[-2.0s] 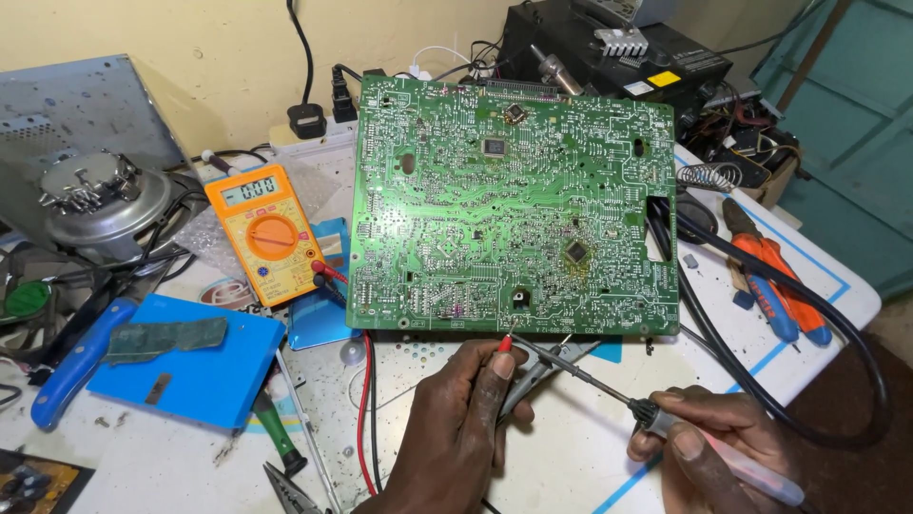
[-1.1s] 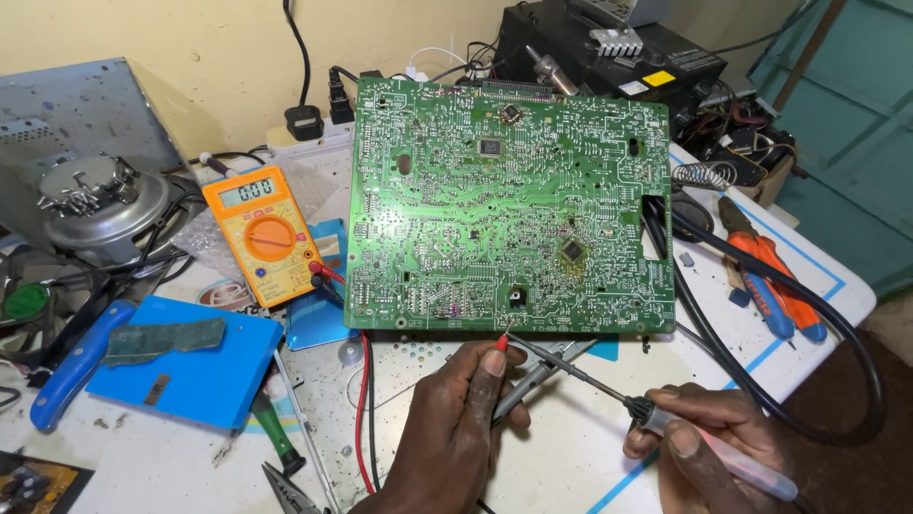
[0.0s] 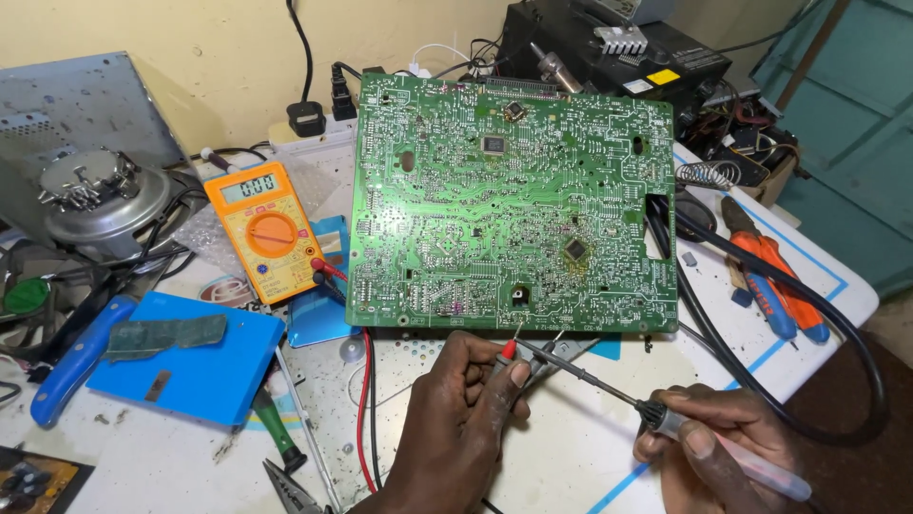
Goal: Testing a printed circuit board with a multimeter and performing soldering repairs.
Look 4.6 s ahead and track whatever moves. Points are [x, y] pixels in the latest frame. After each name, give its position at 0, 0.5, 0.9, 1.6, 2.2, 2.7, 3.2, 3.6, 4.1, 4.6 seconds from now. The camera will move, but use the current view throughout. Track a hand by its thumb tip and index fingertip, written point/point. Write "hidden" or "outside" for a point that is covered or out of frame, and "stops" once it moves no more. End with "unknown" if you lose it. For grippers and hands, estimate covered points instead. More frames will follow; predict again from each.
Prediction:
soldering iron with translucent handle: [673, 425] [673, 425] [684, 405] [679, 412] [743, 376] [883, 229] [782, 191] [754, 202] stops
red-tipped multimeter probe: [498, 373] [496, 373] [499, 372] [500, 371] [494, 364] [484, 367] [486, 377] [488, 372] [509, 337] [509, 349]
black-tipped multimeter probe: [529, 376] [529, 376] [533, 376] [531, 380] [531, 379] [521, 392] [515, 408] [504, 400] hidden hidden
dark green sandpaper strip: [165, 336] [165, 336] [165, 336] [165, 336] [165, 336] [165, 336] [165, 336] [165, 336] [157, 333] [387, 227]
left hand: [521, 365]/[514, 371] [521, 366]/[504, 375] [520, 364]/[511, 372] [517, 361]/[522, 377] [502, 354]/[525, 370] [493, 354]/[511, 378] [500, 365]/[515, 382] [499, 359]/[513, 369] [512, 409]/[516, 432] [516, 357]/[530, 366]
right hand: [695, 432]/[680, 402] [691, 429]/[678, 401] [692, 411]/[686, 387] [700, 417]/[689, 391] [740, 373]/[754, 359] [907, 209]/[902, 223] [785, 187]/[798, 181] [697, 281]/[709, 265] [203, 349]/[168, 333] [416, 267]/[409, 236]

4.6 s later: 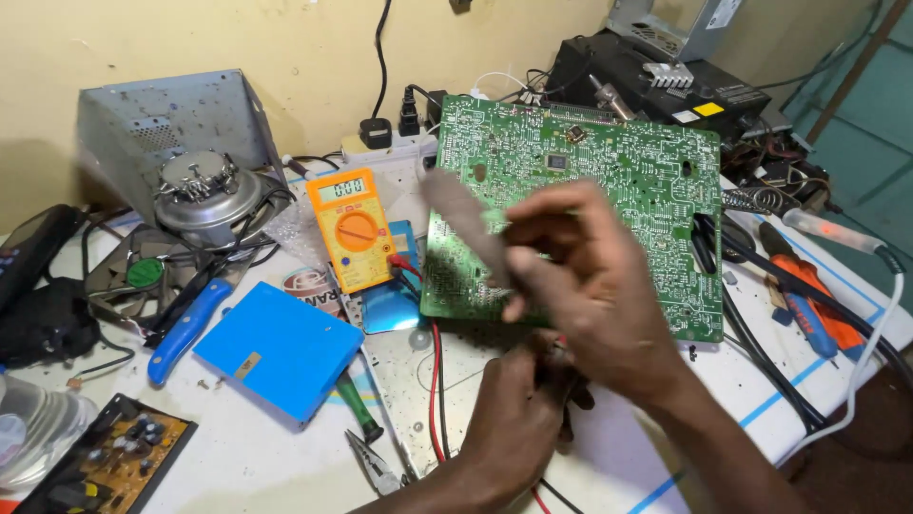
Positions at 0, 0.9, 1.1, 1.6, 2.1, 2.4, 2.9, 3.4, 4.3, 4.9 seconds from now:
red-tipped multimeter probe: [560, 350] [575, 372] [573, 374] [574, 379] [571, 368] [579, 375] [569, 372] [566, 369] [572, 373] [576, 389]
black-tipped multimeter probe: hidden [627, 382] [611, 399] stops
dark green sandpaper strip: [471, 228] [633, 361] [607, 370] [609, 376] [604, 386] [610, 377] [601, 384] [624, 375] [609, 395] [608, 386]
left hand: [571, 356]/[582, 365] [588, 362]/[610, 363] [588, 361]/[613, 363] [587, 367]/[600, 391] [588, 356]/[616, 366] [585, 361]/[597, 381] [585, 359]/[604, 371] [576, 355]/[597, 372] [584, 366]/[589, 378] [602, 384]/[594, 390]
right hand: [514, 258]/[509, 232] [635, 348]/[633, 312] [610, 343]/[606, 323] [613, 341]/[609, 326] [611, 359]/[610, 343] [617, 350]/[623, 327] [610, 355]/[611, 335] [633, 350]/[635, 332] [610, 365]/[613, 345] [612, 359]/[615, 337]

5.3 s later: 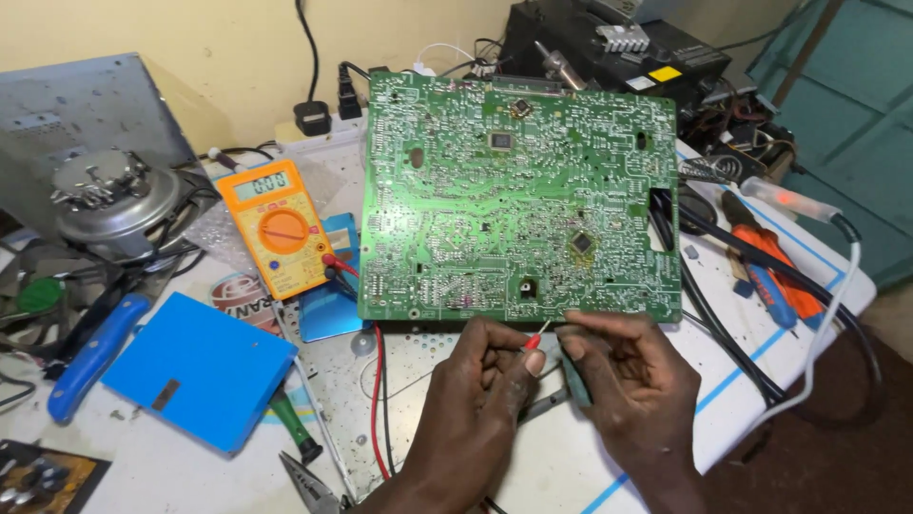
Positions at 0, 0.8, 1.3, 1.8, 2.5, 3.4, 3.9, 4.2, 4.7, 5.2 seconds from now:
red-tipped multimeter probe: [516, 364] [524, 381] [529, 380] [497, 348] [507, 353] [520, 390] [509, 378] [512, 385] [508, 374] [509, 377]
black-tipped multimeter probe: [541, 407] [541, 407] [541, 407] [541, 407] [541, 407] [529, 392] [529, 384] [533, 389] [524, 382] [522, 387]
dark green sandpaper strip: [572, 370] [570, 376] [566, 377] [576, 350] [585, 372] [583, 366] [567, 375] [570, 377] [595, 365] [570, 381]
left hand: [536, 355]/[535, 358] [548, 372]/[547, 383] [551, 375]/[552, 384] [520, 342]/[521, 346] [523, 347]/[534, 355] [555, 389]/[542, 404] [543, 378]/[528, 397] [542, 381]/[529, 394] [543, 374]/[543, 362] [540, 371]/[530, 383]
right hand: [568, 349]/[573, 320] [567, 345]/[576, 322] [560, 346]/[564, 324] [579, 337]/[596, 309] [590, 336]/[601, 318] [582, 341]/[593, 320] [565, 341]/[571, 328] [563, 347]/[570, 333] [592, 336]/[606, 318] [560, 352]/[567, 339]

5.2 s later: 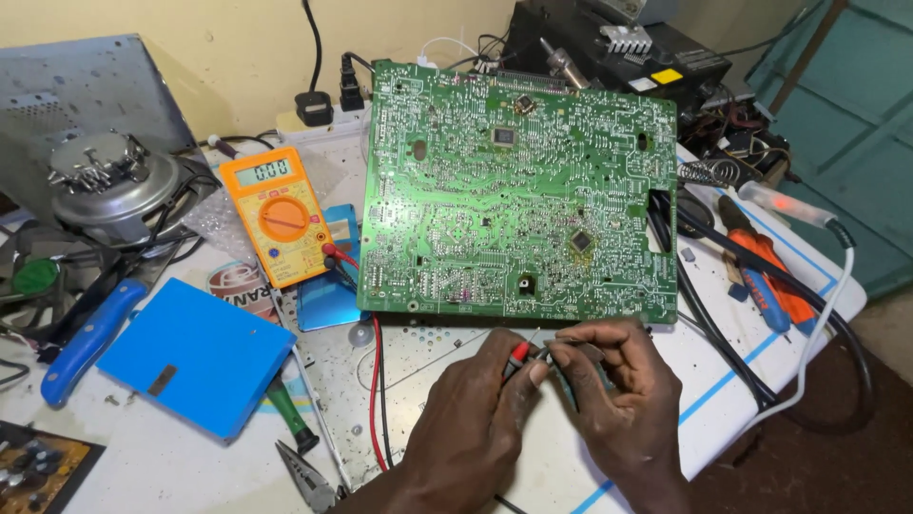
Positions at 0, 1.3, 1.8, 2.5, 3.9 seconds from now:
soldering iron with translucent handle: [753, 191] [773, 198] [727, 367] [676, 373] [677, 389]
red-tipped multimeter probe: [506, 371] [474, 358] [474, 349] stops
black-tipped multimeter probe: [522, 377] [498, 361] [502, 345] [505, 338] [500, 347]
left hand: [538, 366]/[527, 378] [512, 343]/[522, 339] [513, 332]/[521, 329] [516, 332]/[519, 326] [523, 340]/[515, 331]
right hand: [557, 347]/[565, 335] [813, 200]/[801, 184] [760, 368]/[752, 349] [703, 389]/[695, 370] [678, 393]/[681, 368]

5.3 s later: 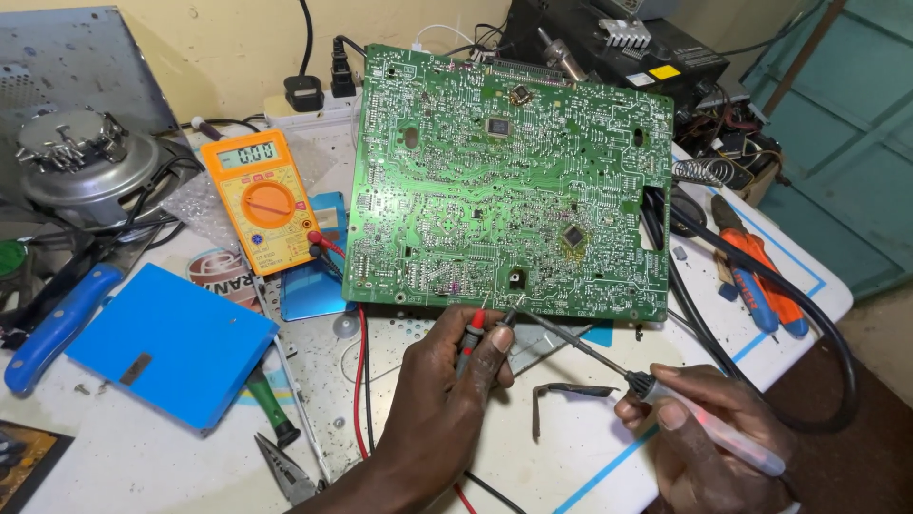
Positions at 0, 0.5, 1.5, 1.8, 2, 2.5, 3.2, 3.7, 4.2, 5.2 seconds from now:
soldering iron with translucent handle: [665, 395] [663, 397] [697, 378] [687, 380] [688, 383] [716, 357] [845, 197] [793, 174] [760, 186] [743, 185]
red-tipped multimeter probe: [466, 347] [467, 347] [484, 376] [507, 382] [517, 384] [470, 354] [454, 341] [456, 341] [457, 337] [431, 325]
black-tipped multimeter probe: [492, 344] [493, 343] [518, 357] [510, 356] [506, 355] [493, 352] [475, 342] [480, 339] [480, 334] [490, 354]
left hand: [505, 332]/[512, 329] [501, 329]/[512, 336] [530, 377]/[530, 339] [492, 406]/[512, 371] [505, 407]/[506, 378] [512, 346]/[516, 337] [489, 331]/[499, 316] [495, 334]/[501, 320] [489, 330]/[501, 311] [436, 325]/[488, 291]
right hand: [669, 403]/[668, 378] [669, 405]/[666, 378] [707, 381]/[696, 360] [697, 379]/[685, 360] [696, 378]/[683, 359] [725, 364]/[741, 347] [863, 181]/[862, 196] [799, 163]/[803, 169] [764, 184]/[771, 172] [511, 336]/[498, 298]

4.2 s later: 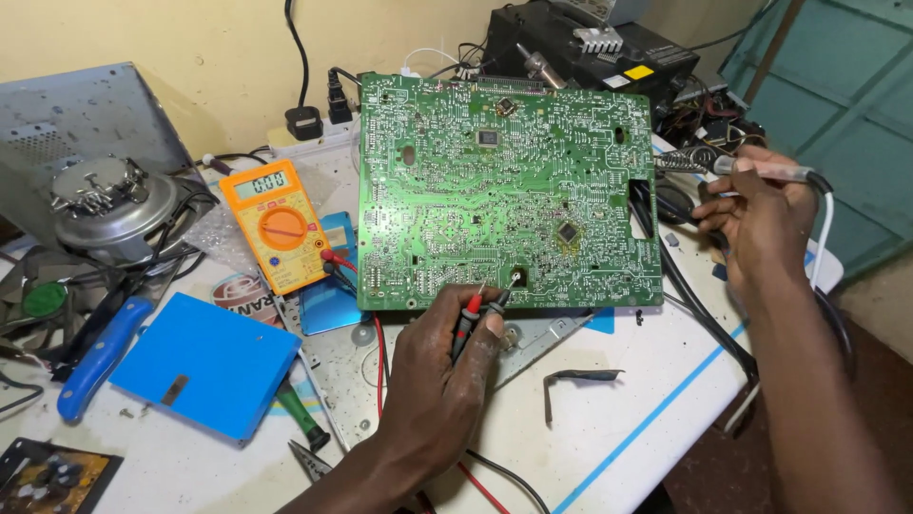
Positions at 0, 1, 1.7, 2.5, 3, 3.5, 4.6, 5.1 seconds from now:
red-tipped multimeter probe: [464, 327] [440, 319] [395, 229] [340, 117] [348, 166] [356, 181] [357, 131] [357, 137]
black-tipped multimeter probe: [485, 323] [495, 341] [617, 124] [584, 143] [550, 147] [489, 216] [499, 185] [496, 178]
left hand: [492, 318]/[502, 301] [444, 318]/[489, 285] [465, 298]/[485, 293] [377, 112]/[382, 101] [387, 164]/[390, 150] [386, 177]/[390, 172] [390, 120]/[400, 128] [387, 126]/[399, 139]
right hand: [737, 165]/[743, 154] [514, 323]/[498, 289] [587, 90]/[571, 91] [558, 116]/[539, 95] [523, 138]/[509, 116] [453, 207]/[451, 196] [475, 176]/[473, 155] [473, 172]/[464, 151]

